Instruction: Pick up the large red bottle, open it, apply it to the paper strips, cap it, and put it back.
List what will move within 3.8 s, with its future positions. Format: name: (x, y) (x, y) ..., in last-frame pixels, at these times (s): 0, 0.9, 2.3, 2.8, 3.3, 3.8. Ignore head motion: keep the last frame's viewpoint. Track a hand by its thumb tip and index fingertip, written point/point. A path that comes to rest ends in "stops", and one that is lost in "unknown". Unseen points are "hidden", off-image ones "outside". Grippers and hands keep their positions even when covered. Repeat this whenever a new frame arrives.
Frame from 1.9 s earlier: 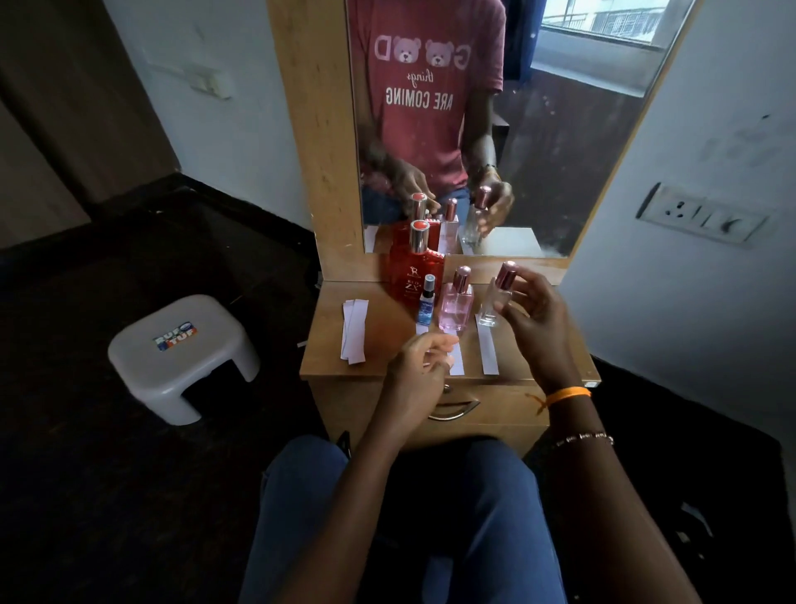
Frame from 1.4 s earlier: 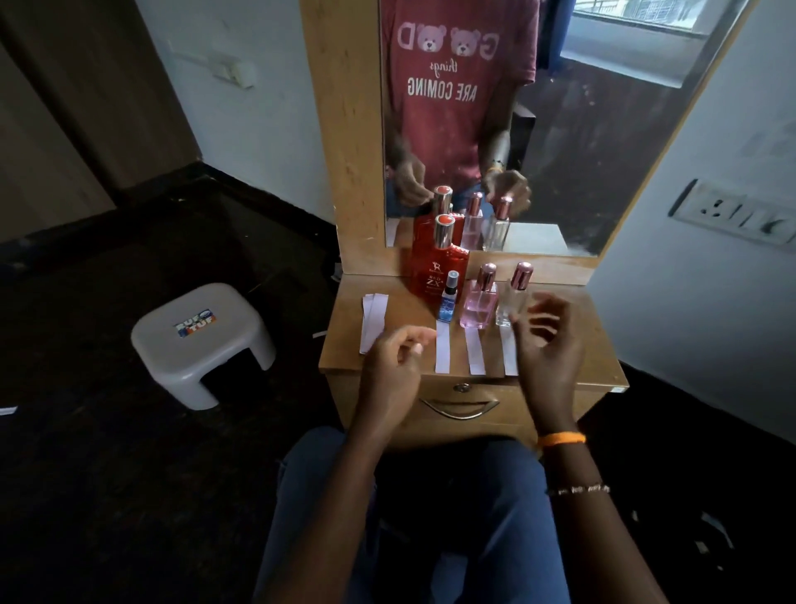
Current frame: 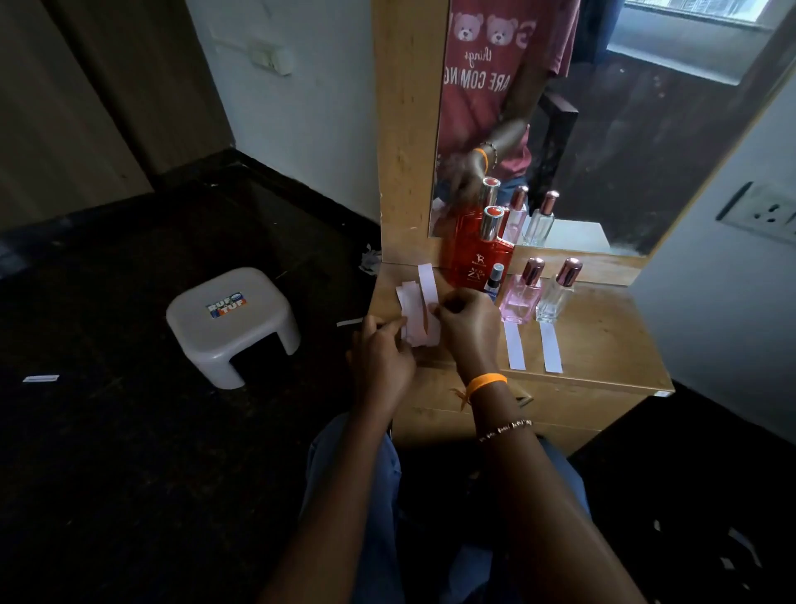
large red perfume bottle: (480, 260) (478, 263) (502, 416) (507, 396) (513, 376) (535, 384)
silver cap with red top: (490, 223) (488, 224) (572, 337) (588, 337) stops
white paper strip: (429, 289) (448, 330) stops
left hand: (404, 338)/(404, 313) (428, 310)/(442, 297) (506, 404)/(513, 387) (517, 392)/(509, 363) (518, 354)/(512, 337) (446, 321)/(440, 297)
right hand: (434, 306)/(437, 304) (493, 233)/(490, 210) (587, 262)/(572, 271) (572, 343)/(592, 310) (516, 362)/(528, 308) (539, 358)/(549, 302)

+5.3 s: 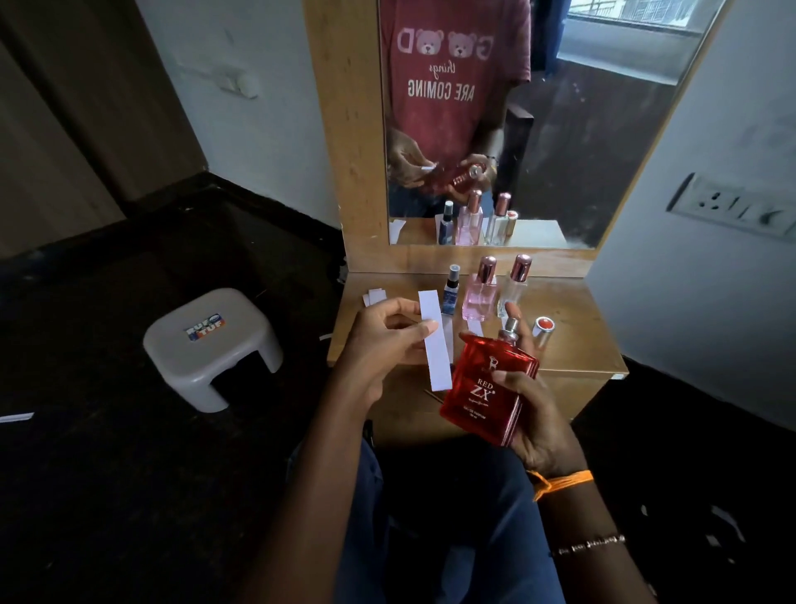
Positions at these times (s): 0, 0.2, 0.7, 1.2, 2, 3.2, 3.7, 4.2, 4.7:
large red perfume bottle: (489, 389) (491, 374) (473, 361) (475, 363) (478, 352) (475, 362) (462, 356) (461, 358) (453, 362)
silver cap with red top: (541, 330) (541, 330) (541, 330) (541, 330) (541, 330) (541, 330) (542, 328) (491, 302) (470, 309)
white paper strip: (434, 340) (440, 358) (446, 367) (440, 369) (436, 360) hidden (421, 315) stops
left hand: (435, 320)/(432, 310) (445, 339)/(440, 322) (457, 352)/(451, 323) (452, 355)/(446, 327) (441, 347)/(431, 322) (451, 318)/(454, 294) (468, 353)/(464, 326) (469, 356)/(463, 330) (460, 353)/(450, 330)
right hand: (487, 380)/(506, 312) (466, 372)/(495, 304) (444, 364)/(460, 306) (456, 375)/(455, 310) (461, 360)/(466, 304) (447, 352)/(481, 288) (531, 339)/(518, 316) (493, 305)/(481, 273) (466, 305)/(458, 277)

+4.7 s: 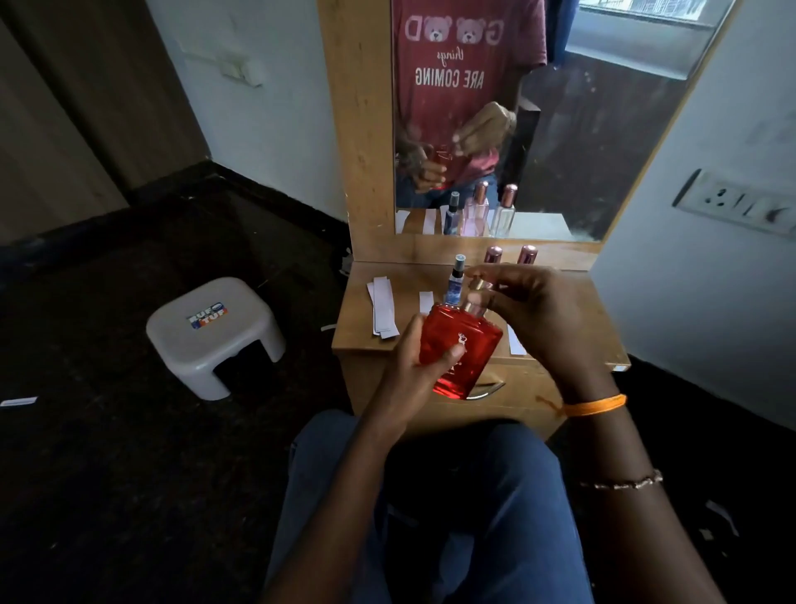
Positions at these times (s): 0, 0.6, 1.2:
large red perfume bottle: (458, 350) (418, 302) (420, 267)
silver cap with red top: (476, 296) (415, 255) (421, 230)
left hand: (465, 340)/(454, 318) (431, 304)/(414, 292) (436, 270)/(412, 261)
right hand: (472, 293)/(465, 265) (485, 274)/(477, 262) (496, 301)/(481, 300)

